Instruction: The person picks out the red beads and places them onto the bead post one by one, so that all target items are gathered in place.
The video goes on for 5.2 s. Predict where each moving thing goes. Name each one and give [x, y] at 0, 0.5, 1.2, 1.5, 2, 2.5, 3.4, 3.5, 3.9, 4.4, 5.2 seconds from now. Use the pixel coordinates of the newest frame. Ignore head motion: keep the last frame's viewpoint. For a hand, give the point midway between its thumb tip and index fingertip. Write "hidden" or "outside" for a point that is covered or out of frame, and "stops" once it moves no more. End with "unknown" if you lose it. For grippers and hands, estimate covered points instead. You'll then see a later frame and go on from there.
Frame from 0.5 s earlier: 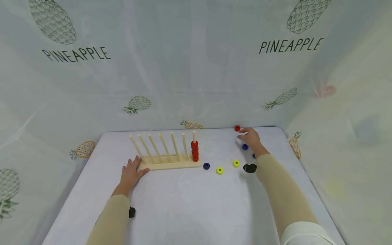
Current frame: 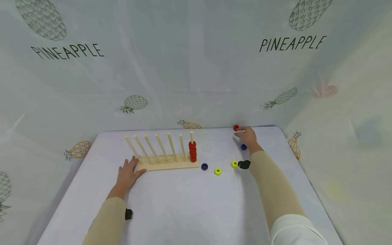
red bead: [236, 127] [236, 128] [235, 130] [236, 131] [236, 131] [238, 131] [233, 134] [232, 135] [227, 138] [219, 140] [207, 140]
right hand: [238, 133] [238, 131] [236, 132] [237, 133] [238, 133] [238, 132] [233, 135] [233, 136] [228, 139] [219, 142] [207, 142]

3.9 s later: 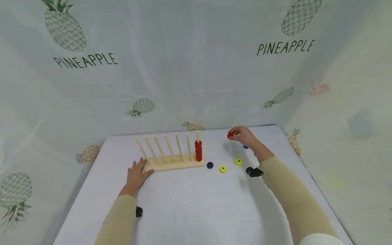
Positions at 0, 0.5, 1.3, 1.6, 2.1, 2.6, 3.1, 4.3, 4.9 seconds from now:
red bead: [230, 135] [223, 138] [212, 137] [208, 136] [204, 133] [200, 129] [197, 129] stops
right hand: [231, 137] [223, 140] [211, 139] [207, 137] [203, 134] [200, 129] [196, 129] stops

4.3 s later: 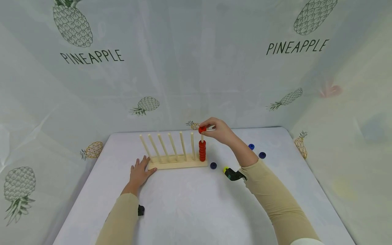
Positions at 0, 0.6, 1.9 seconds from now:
red bead: [202, 129] [202, 129] [202, 139]

